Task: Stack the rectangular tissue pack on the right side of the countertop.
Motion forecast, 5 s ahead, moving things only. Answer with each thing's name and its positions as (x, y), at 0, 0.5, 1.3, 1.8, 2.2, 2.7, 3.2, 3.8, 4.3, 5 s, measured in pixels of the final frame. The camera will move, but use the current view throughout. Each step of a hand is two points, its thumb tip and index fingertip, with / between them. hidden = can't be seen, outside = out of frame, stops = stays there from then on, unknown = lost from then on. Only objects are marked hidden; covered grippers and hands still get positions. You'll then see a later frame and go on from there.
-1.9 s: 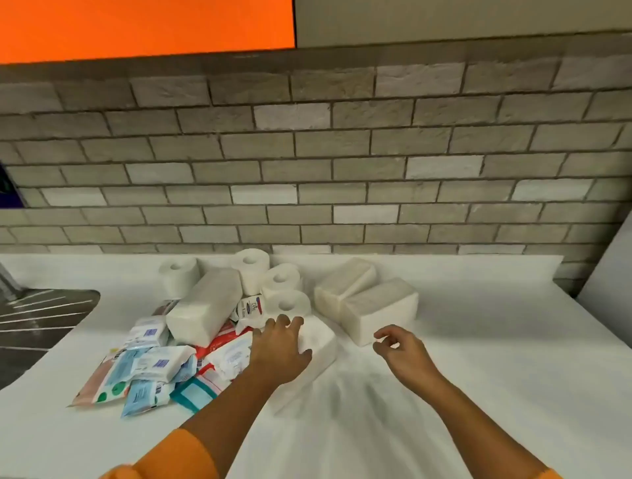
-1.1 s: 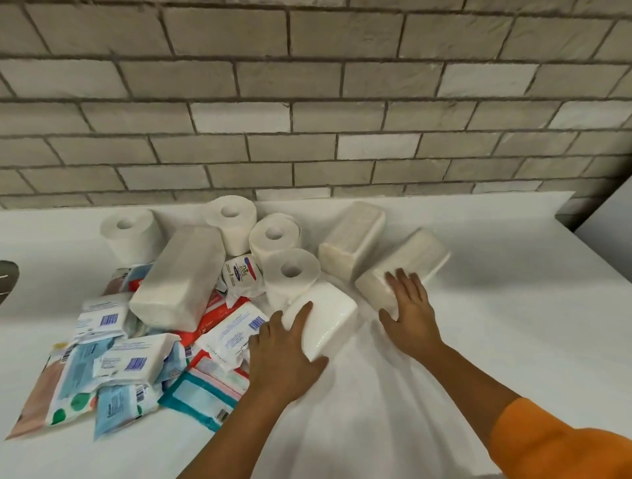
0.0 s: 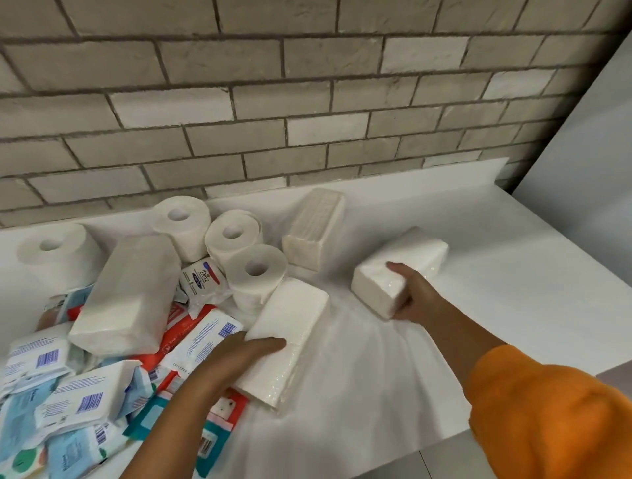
white rectangular tissue pack: (283, 340) (328, 325) (470, 226) (469, 196) (479, 180) (496, 175) stops
white rectangular tissue pack: (400, 271) (388, 321) (511, 247) (514, 221) (513, 203) (524, 200) stops
left hand: (285, 340)/(267, 342) (336, 335)/(322, 330) (482, 205)/(456, 211) (490, 202)/(460, 201) (497, 185)/(470, 179) (516, 182)/(491, 172) (520, 189)/(498, 186) (474, 215)/(481, 214) (365, 232)/(374, 227) (215, 263)/(225, 260)
right hand: (381, 269)/(379, 276) (389, 331)/(380, 327) (536, 234)/(545, 249) (526, 237)/(530, 216) (522, 217)/(523, 196) (536, 213)/(542, 188) (541, 217)/(542, 190) (507, 211)/(504, 196) (401, 222)/(395, 209) (298, 249)/(292, 224)

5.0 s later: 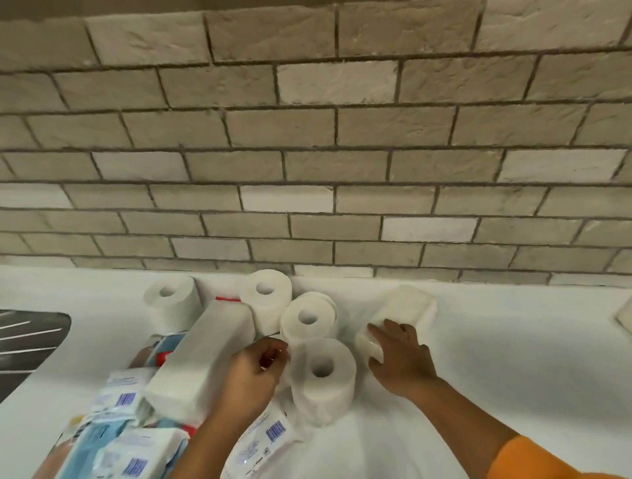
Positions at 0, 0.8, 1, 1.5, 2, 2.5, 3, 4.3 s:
white rectangular tissue pack: (200, 359) (213, 343) (230, 324) (331, 350) (399, 375) (432, 403) (461, 419) outside
white rectangular tissue pack: (400, 318) (410, 341) (415, 360) (449, 406) (473, 415) (493, 432) (528, 453) outside
left hand: (280, 356)/(289, 357) (225, 354)/(183, 324) (243, 336)/(197, 309) (332, 358)/(310, 332) (426, 397)/(369, 344) (409, 393)/(417, 382) (478, 435)/(454, 419) outside
right hand: (371, 357)/(369, 324) (389, 362)/(404, 364) (403, 382)/(444, 343) (462, 423)/(482, 391) (480, 425)/(501, 427) (507, 442)/(515, 441) (553, 462)/(559, 456) outside

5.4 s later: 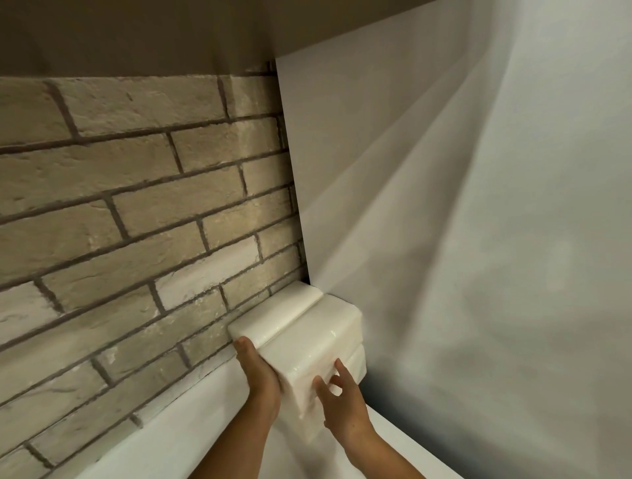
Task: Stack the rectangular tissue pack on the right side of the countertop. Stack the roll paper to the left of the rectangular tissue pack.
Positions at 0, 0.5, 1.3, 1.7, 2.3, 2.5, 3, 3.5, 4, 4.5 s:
white rectangular tissue pack: (275, 316) (274, 314) (289, 302) stops
left hand: (242, 341)/(255, 346) (247, 339)/(247, 346) outside unknown
right hand: (312, 379)/(333, 361) (328, 385)/(335, 364) outside outside unknown

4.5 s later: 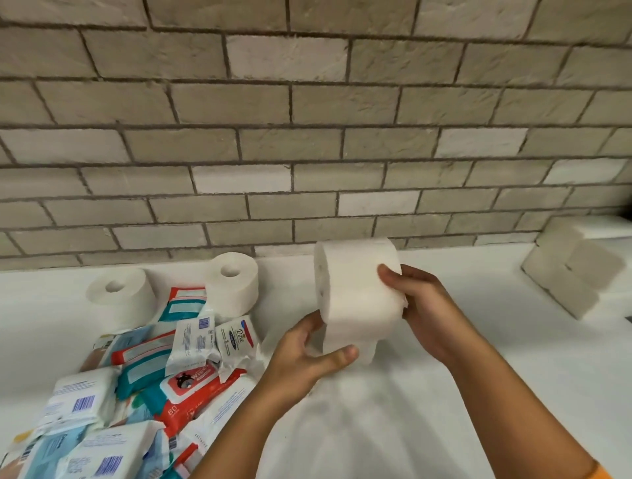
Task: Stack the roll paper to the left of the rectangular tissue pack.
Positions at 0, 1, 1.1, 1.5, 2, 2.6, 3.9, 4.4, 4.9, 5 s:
white toilet paper roll: (357, 288) (421, 329) (418, 331) (427, 315) (458, 313) (483, 323) (532, 267) stops
white toilet paper roll: hidden hidden hidden (293, 354) (293, 354) (293, 354) (293, 354) (300, 349) (307, 352) (321, 352)
left hand: (357, 355)/(342, 316) (415, 349)/(402, 309) (418, 332)/(403, 301) (422, 292)/(418, 309) (460, 306)/(446, 304) (465, 297)/(468, 319) (410, 316)/(418, 314) (329, 352)/(299, 343) (339, 377)/(317, 350) (350, 381)/(327, 353)
right hand: (377, 270)/(370, 274) (458, 299)/(454, 315) (469, 299)/(453, 311) (447, 327)/(483, 265) (484, 310)/(500, 281) (500, 353)/(492, 312) (509, 263)/(512, 250) (486, 303)/(489, 288) (427, 366)/(417, 341) (413, 377)/(401, 340)

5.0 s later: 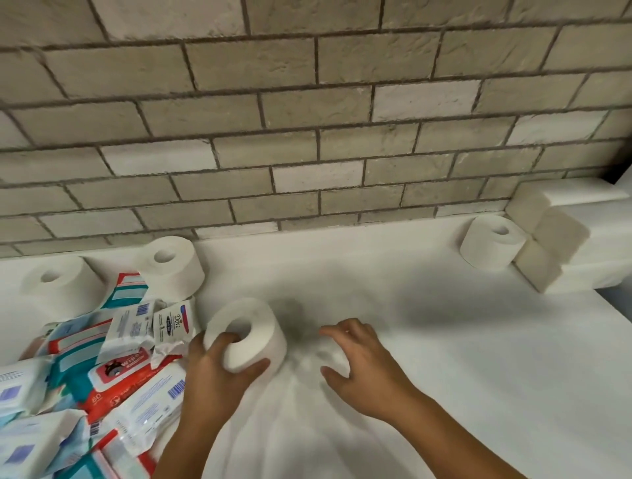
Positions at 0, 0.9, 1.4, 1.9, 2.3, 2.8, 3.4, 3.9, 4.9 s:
white toilet paper roll: (247, 338) (287, 346) (337, 325) (377, 319) (448, 290) (506, 236) (506, 209) stops
white toilet paper roll: (170, 268) (170, 268) (173, 262) (228, 263) (351, 294) (432, 261) (456, 241) stops
left hand: (266, 368)/(245, 340) (234, 333)/(230, 293) (192, 278)/(170, 256) (245, 297)/(230, 268) (365, 321)/(357, 289) (448, 280)/(439, 253) (471, 255)/(467, 233) (470, 256)/(463, 233) (474, 257)/(454, 229)
right hand: (322, 365)/(315, 326) (273, 385)/(288, 344) (324, 350)/(348, 317) (375, 327)/(398, 325) (448, 287)/(469, 283) (503, 238)/(522, 228) (503, 214)/(516, 196) (503, 205)/(516, 191) (503, 207)/(518, 193)

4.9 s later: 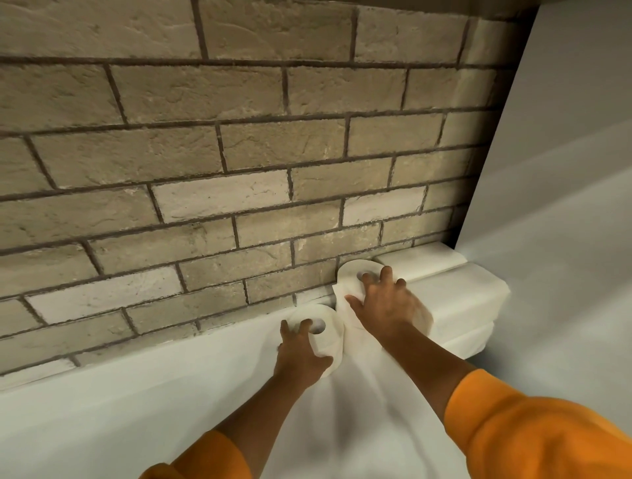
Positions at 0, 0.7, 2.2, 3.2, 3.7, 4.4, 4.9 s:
white toilet paper roll: hidden hidden hidden hidden hidden outside (285, 346)
left hand: (333, 357)/(311, 322) (311, 395)/(300, 377) outside outside outside (190, 475)/(179, 426) (283, 342)/(276, 329)
right hand: (350, 294)/(366, 274) (351, 345)/(368, 318) outside outside outside (180, 456)/(232, 413) (304, 345)/(323, 342)

